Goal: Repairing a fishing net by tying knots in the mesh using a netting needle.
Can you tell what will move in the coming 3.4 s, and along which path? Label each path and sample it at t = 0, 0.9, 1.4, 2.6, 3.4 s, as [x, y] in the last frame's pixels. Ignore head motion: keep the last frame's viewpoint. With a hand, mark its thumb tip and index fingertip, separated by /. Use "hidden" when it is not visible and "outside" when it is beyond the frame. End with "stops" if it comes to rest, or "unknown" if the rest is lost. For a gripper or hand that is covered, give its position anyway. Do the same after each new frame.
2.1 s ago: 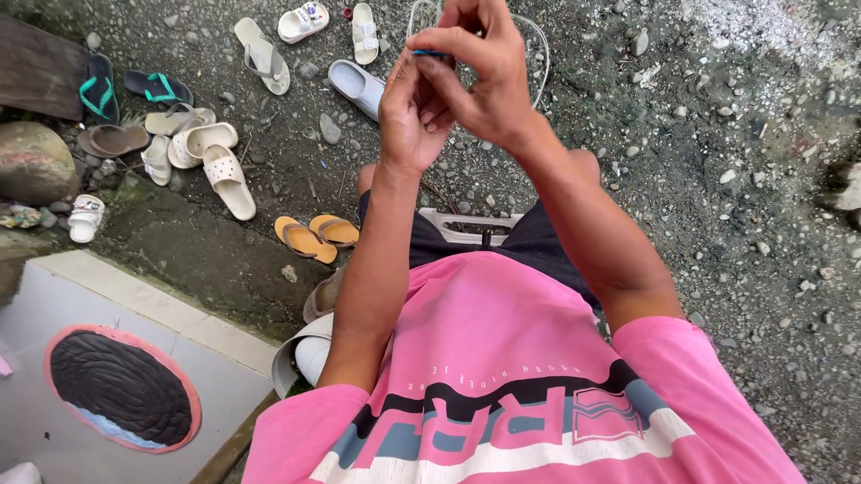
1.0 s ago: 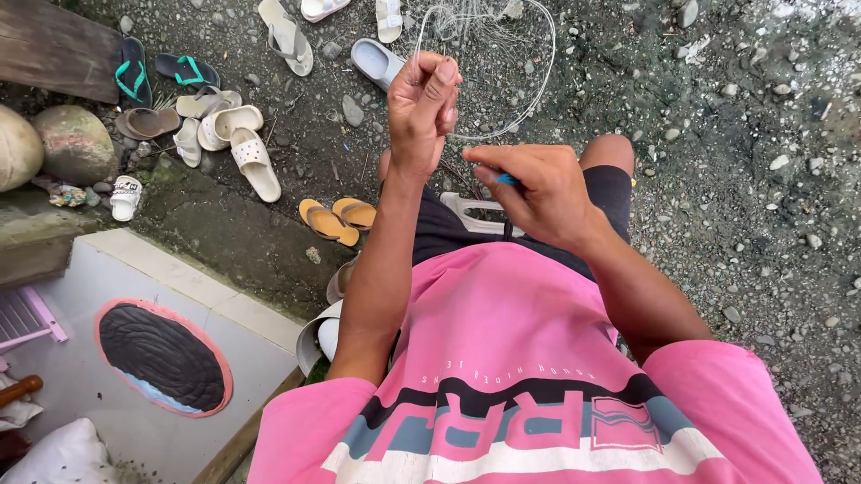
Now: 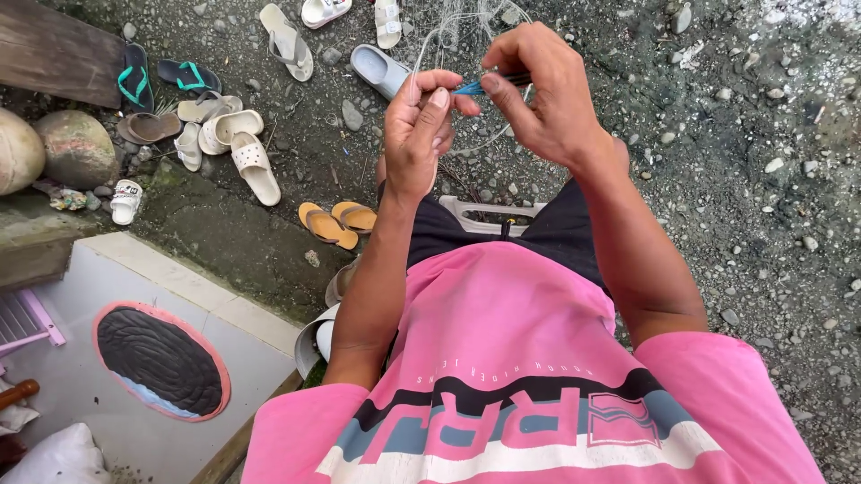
blue netting needle: [487, 85] [520, 50] [505, 44] [603, 92] [532, 66]
left hand: [444, 95]/[457, 85] [461, 137]/[434, 103] [480, 141]/[444, 104] [430, 84]/[432, 84] [432, 62]/[446, 89]
right hand: [484, 73]/[490, 71] [523, 47]/[507, 47] [500, 36]/[505, 22] [545, 92]/[540, 96] [503, 56]/[492, 47]

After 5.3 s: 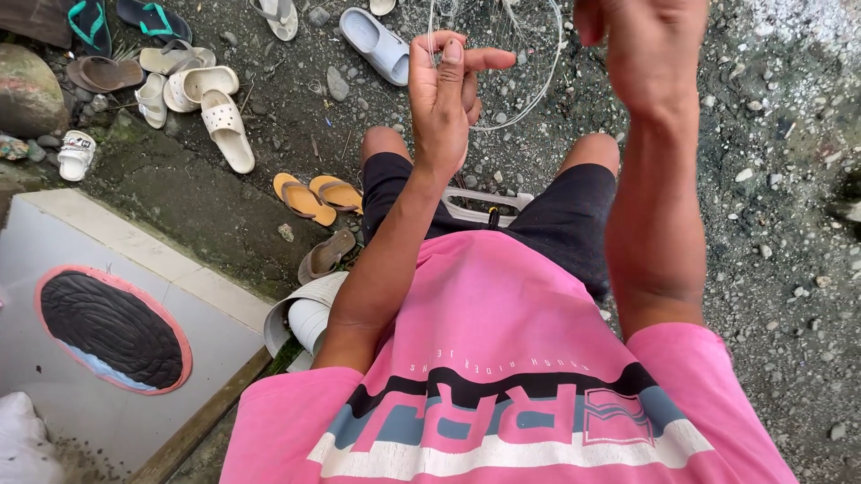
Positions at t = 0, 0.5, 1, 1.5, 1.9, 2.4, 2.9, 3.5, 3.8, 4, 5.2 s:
blue netting needle: hidden hidden [552, 46] [564, 50] [565, 55] [534, 140] [502, 66] [453, 55] [519, 48] [557, 45] [487, 10]
clear fishing net with white edge cord: [495, 34] [483, 38] [481, 44] [485, 48] [495, 51] [486, 50] [470, 50] [466, 66] [470, 58] [474, 51] [455, 47]
left hand: [451, 48]/[460, 54] [444, 42]/[457, 44] [443, 42]/[454, 44] [445, 47]/[459, 54] [451, 52]/[464, 57] [440, 62]/[458, 75] [451, 74]/[455, 82] [457, 67]/[459, 66] [436, 64]/[444, 62] [438, 63]/[447, 66] [423, 69]/[428, 70]
right hand: outside/[579, 12] outside/[560, 2] outside outside/[602, 5] outside/[614, 14] [498, 172]/[481, 120] [501, 57]/[498, 68] [449, 58]/[443, 54] outside/[592, 52] [529, 72]/[546, 72] unknown

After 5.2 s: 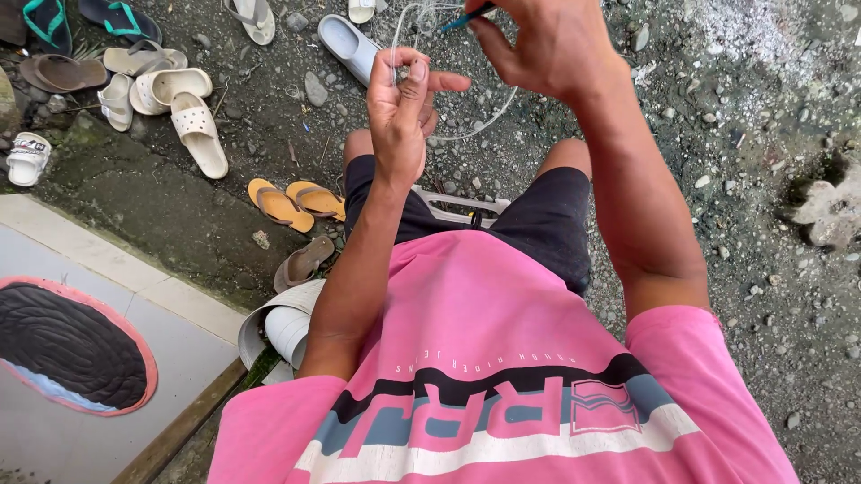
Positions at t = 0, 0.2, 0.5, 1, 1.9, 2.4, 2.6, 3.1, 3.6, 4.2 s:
blue netting needle: [480, 14] [468, 8] outside [551, 107] [486, 56] [606, 126] [517, 100] [477, 160] [477, 171] [585, 131]
clear fishing net with white edge cord: [451, 47] [450, 45] [446, 39] [468, 22] [465, 23] [467, 38] [468, 38] [468, 55] [476, 63] [507, 38]
left hand: [420, 67]/[423, 69] [426, 68]/[429, 72] [419, 64]/[418, 69] [429, 65]/[432, 84] [440, 68]/[447, 87] [438, 64]/[442, 81] [441, 68]/[445, 81] [437, 82]/[442, 93] [440, 90]/[447, 97] [463, 53]/[483, 25]

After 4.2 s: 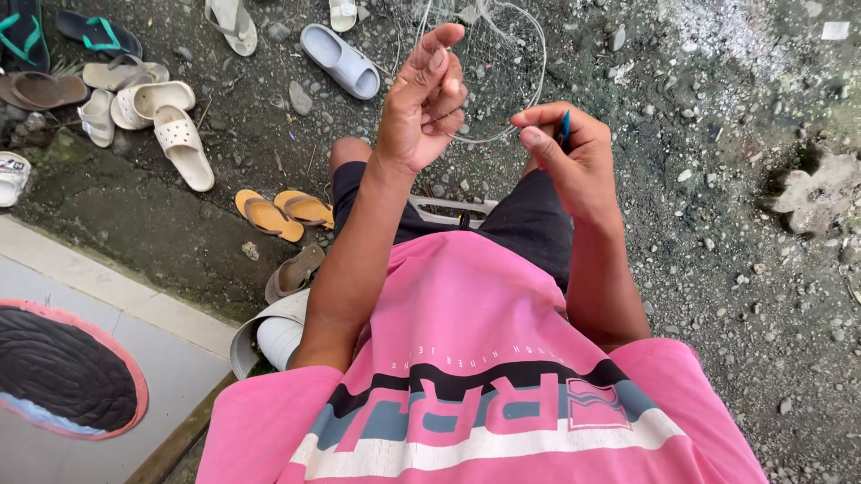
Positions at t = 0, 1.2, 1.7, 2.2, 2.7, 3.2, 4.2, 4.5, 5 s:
blue netting needle: [565, 130] [473, 8] outside [512, 24] [497, 152] [489, 73] [517, 177] [479, 77] [486, 87]
clear fishing net with white edge cord: [484, 43] [448, 31] [448, 5] [462, 36] [454, 42] [440, 65] [460, 64] [450, 64] [445, 70]
left hand: [442, 58]/[460, 31] [419, 32]/[437, 32] [405, 23]/[416, 11] [421, 35]/[437, 26] [406, 71]/[415, 54] [414, 85]/[431, 67] [416, 83]/[432, 94] [435, 87]/[440, 96] [445, 89]/[442, 99]
right hand: [525, 132]/[518, 123] outside [430, 42]/[407, 38] [475, 38]/[490, 7] [465, 148]/[447, 132] [489, 70]/[485, 51] [462, 221]/[438, 235] [480, 69]/[482, 77] [486, 89]/[475, 73]

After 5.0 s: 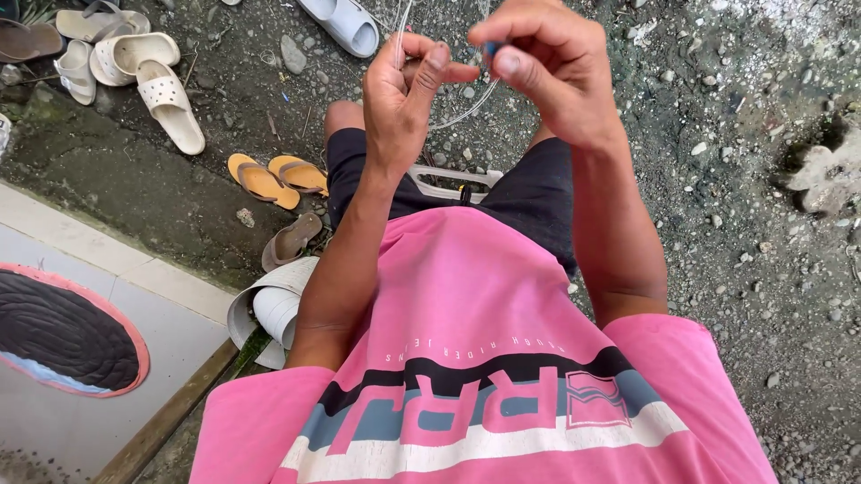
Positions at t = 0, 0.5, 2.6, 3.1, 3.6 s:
blue netting needle: [492, 52] [538, 44] [480, 116] [473, 73] [467, 32]
clear fishing net with white edge cord: [447, 30] [451, 30] [448, 38] [444, 45] [445, 75]
left hand: [445, 52]/[443, 64] [437, 55]/[434, 62] [427, 55]/[426, 64] [436, 56]/[423, 62] [431, 53]/[423, 56]
right hand: [493, 55]/[481, 34] [501, 49]/[508, 41] [432, 131]/[434, 101] unknown

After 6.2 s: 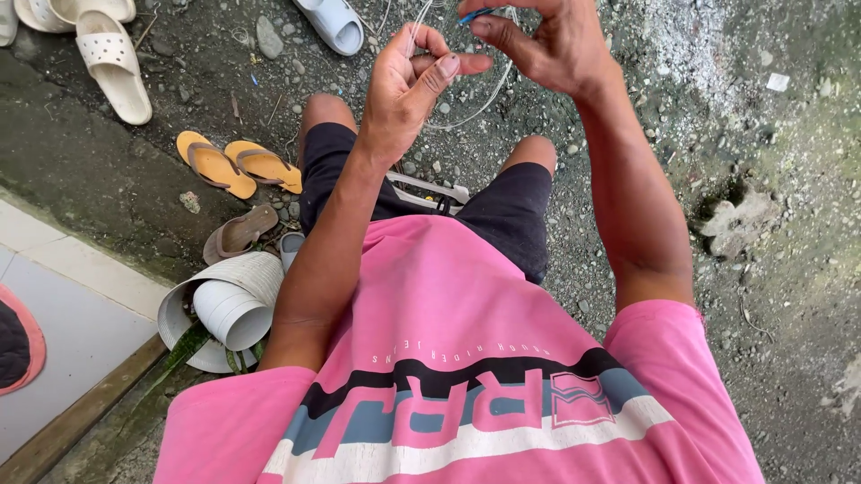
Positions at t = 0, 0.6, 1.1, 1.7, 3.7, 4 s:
blue netting needle: hidden hidden [524, 63] [592, 118] [525, 27] [525, 24]
clear fishing net with white edge cord: [465, 40] [487, 36] [479, 33] [486, 43] stops
left hand: [455, 61]/[443, 61] [468, 89]/[443, 66] [470, 101]/[451, 78] [468, 70]/[451, 78] [474, 31]/[466, 64] [477, 26]/[466, 51]

